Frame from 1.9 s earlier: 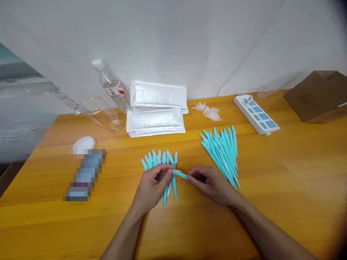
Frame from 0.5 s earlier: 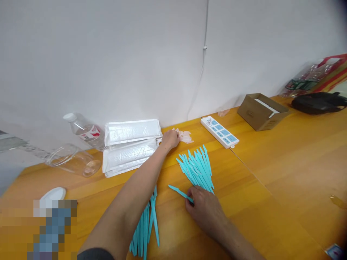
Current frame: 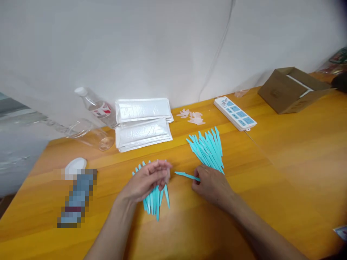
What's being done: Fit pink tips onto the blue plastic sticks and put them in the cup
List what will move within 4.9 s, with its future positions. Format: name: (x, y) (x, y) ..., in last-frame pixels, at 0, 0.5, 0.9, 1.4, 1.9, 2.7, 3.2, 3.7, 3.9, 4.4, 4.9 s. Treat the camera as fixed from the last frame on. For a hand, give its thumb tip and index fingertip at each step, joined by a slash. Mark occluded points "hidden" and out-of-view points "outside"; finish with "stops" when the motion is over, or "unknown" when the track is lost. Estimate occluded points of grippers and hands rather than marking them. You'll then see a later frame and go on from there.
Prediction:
blue plastic stick: (192, 177) (191, 172) (188, 177) (184, 178) (178, 182) hidden hidden hidden hidden hidden hidden
pale pink translucent tip: (168, 173) (190, 258) (190, 256) (151, 175) (157, 180) hidden hidden hidden hidden hidden hidden
blue plastic stick: hidden hidden hidden hidden hidden hidden hidden (216, 163) (218, 166) (181, 172) (179, 174)
left hand: (168, 169)/(172, 165) (181, 248)/(184, 241) (190, 250)/(190, 251) (151, 177)/(151, 170) (152, 176)/(152, 178) (152, 171)/(152, 165) (180, 127)/(181, 127) (189, 121)/(189, 123) (187, 122)/(186, 124) (149, 174)/(152, 170) (146, 179)/(151, 171)
right hand: (199, 179)/(198, 179) (196, 178)/(195, 177) (192, 178)/(191, 178) (185, 180)/(187, 184) (178, 183)/(181, 186) (197, 171)/(202, 177) (212, 167)/(213, 166) (217, 165)/(215, 165) (218, 165)/(216, 167) (180, 174)/(181, 178) (179, 174)/(179, 177)

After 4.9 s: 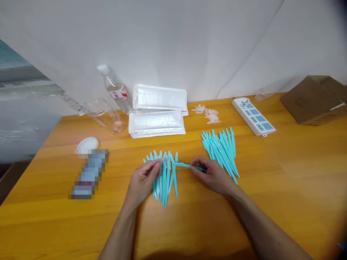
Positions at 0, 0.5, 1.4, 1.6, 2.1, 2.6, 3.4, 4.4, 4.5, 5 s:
blue plastic stick: (190, 167) (189, 171) (175, 180) (175, 180) (175, 180) (175, 180) hidden hidden hidden hidden
pale pink translucent tip: (163, 160) (172, 170) (173, 162) hidden hidden hidden hidden hidden hidden hidden
blue plastic stick: hidden hidden hidden hidden (231, 164) (228, 162) (186, 165) (186, 172) (184, 181) (174, 180)
pale pink translucent tip: hidden hidden hidden hidden (202, 108) (192, 124) (167, 162) (175, 168) (173, 169) hidden
left hand: (161, 166)/(164, 160) (166, 172)/(172, 168) (161, 163)/(161, 157) (180, 147)/(180, 148) (201, 112)/(200, 113) (201, 118)/(198, 121) (164, 163)/(165, 160) (171, 168)/(171, 165) (169, 166)/(167, 159) (158, 157)/(156, 155)
right hand: (192, 167)/(191, 170) (192, 172)/(190, 176) (183, 170)/(186, 177) (222, 163)/(224, 162) (232, 167)/(229, 172) (228, 160)/(227, 165) (188, 166)/(186, 175) (185, 172)/(186, 183) (181, 176)/(186, 189) (177, 173)/(185, 185)

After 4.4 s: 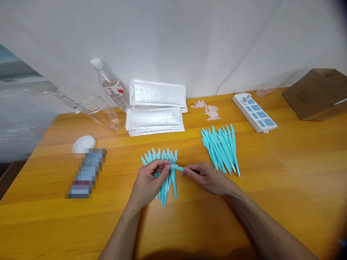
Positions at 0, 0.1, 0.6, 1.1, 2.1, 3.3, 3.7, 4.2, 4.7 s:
blue plastic stick: (185, 170) (183, 179) (173, 179) hidden hidden hidden hidden hidden hidden
blue plastic stick: hidden hidden hidden (215, 162) (192, 163) (186, 171) (171, 181) hidden hidden
pale pink translucent tip: hidden hidden hidden hidden (163, 157) (171, 169) (167, 164) hidden hidden
left hand: (169, 167)/(169, 163) (167, 164)/(166, 157) (156, 156)/(154, 153) (195, 114)/(196, 114) (161, 161)/(163, 158) (167, 171)/(169, 169) (159, 159)/(155, 156) (184, 123)/(184, 124) (204, 108)/(201, 103)
right hand: (184, 170)/(185, 181) (179, 174)/(185, 187) (176, 171)/(184, 184) (216, 163)/(217, 169) (196, 163)/(193, 167) (190, 171)/(187, 176) (167, 173)/(170, 183) (208, 151)/(211, 151) (218, 149)/(214, 153)

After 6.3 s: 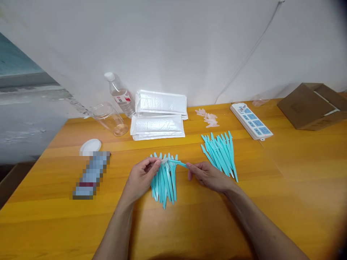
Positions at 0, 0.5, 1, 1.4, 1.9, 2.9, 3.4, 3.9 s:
blue plastic stick: (185, 166) (184, 171) (183, 173) (174, 182) hidden hidden hidden hidden
pale pink translucent tip: (164, 161) (168, 167) (169, 170) (171, 164) hidden hidden hidden hidden
blue plastic stick: (210, 159) (210, 159) (210, 159) (210, 159) (211, 157) (214, 153) (195, 167) (186, 190)
pale pink translucent tip: hidden hidden hidden hidden hidden (201, 114) (174, 163) (177, 170)
left hand: (160, 162)/(161, 164) (164, 168)/(166, 169) (167, 171)/(168, 173) (159, 159)/(157, 168) (172, 147)/(168, 155) (202, 117)/(200, 119) (172, 163)/(172, 165) (173, 162)/(170, 157)
right hand: (188, 163)/(190, 180) (186, 170)/(190, 186) (185, 172)/(189, 189) (179, 177)/(189, 192) (209, 157)/(210, 161) (211, 153)/(211, 158) (195, 169)/(195, 175) (182, 176)/(184, 184)

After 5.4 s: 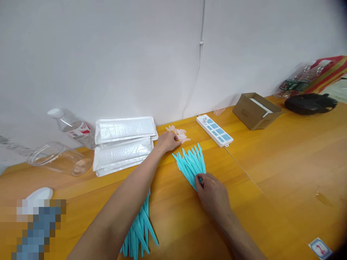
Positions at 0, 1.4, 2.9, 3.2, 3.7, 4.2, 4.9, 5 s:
blue plastic stick: (199, 178) (157, 206) hidden hidden hidden hidden hidden hidden
pale pink translucent tip: (178, 138) (142, 205) hidden hidden hidden hidden hidden hidden
blue plastic stick: hidden hidden (211, 185) (212, 184) (192, 178) (158, 197) (156, 203) (156, 203)
pale pink translucent tip: hidden hidden hidden (170, 128) (168, 155) (129, 198) (135, 202) (137, 204)
left hand: (180, 141)/(178, 142) (135, 206)/(139, 203) (171, 133)/(168, 128) (171, 135)/(170, 130) (166, 155)/(169, 154) (125, 202)/(128, 195) (130, 205)/(135, 198) (132, 206)/(136, 200)
right hand: (198, 177)/(197, 181) (155, 205)/(160, 218) (209, 175)/(210, 183) (206, 174)/(208, 179) (192, 180)/(192, 180) (159, 197)/(160, 202) (158, 204)/(159, 213) (158, 204)/(160, 214)

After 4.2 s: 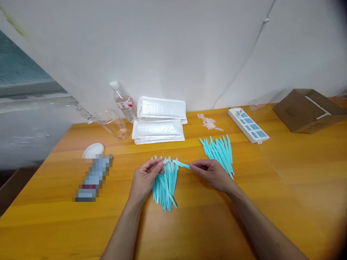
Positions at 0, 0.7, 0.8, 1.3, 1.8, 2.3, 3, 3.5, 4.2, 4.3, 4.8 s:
blue plastic stick: (190, 167) (188, 171) (187, 172) (183, 191) hidden hidden hidden hidden hidden hidden hidden
pale pink translucent tip: (165, 162) (170, 166) (171, 167) (176, 174) hidden hidden hidden hidden hidden hidden hidden
blue plastic stick: hidden hidden hidden hidden hidden (226, 159) (223, 158) (194, 171) (191, 180) (186, 185) hidden
pale pink translucent tip: hidden hidden hidden hidden hidden hidden (205, 121) (169, 168) (174, 180) (172, 179) hidden
left hand: (164, 163)/(163, 160) (167, 166)/(168, 164) (169, 167)/(169, 166) (161, 172)/(154, 165) (164, 180)/(154, 164) (197, 128)/(198, 126) (205, 125)/(204, 126) (166, 172)/(167, 166) (170, 182)/(172, 178) (169, 179)/(169, 173) (167, 159)/(164, 159)
right hand: (192, 166)/(189, 172) (190, 171)/(187, 181) (190, 172)/(187, 181) (177, 178)/(183, 193) (192, 175)/(197, 185) (227, 161)/(226, 164) (228, 159)/(224, 164) (199, 170)/(197, 174) (192, 182)/(190, 185) (186, 187)/(186, 193) (215, 167)/(218, 171)

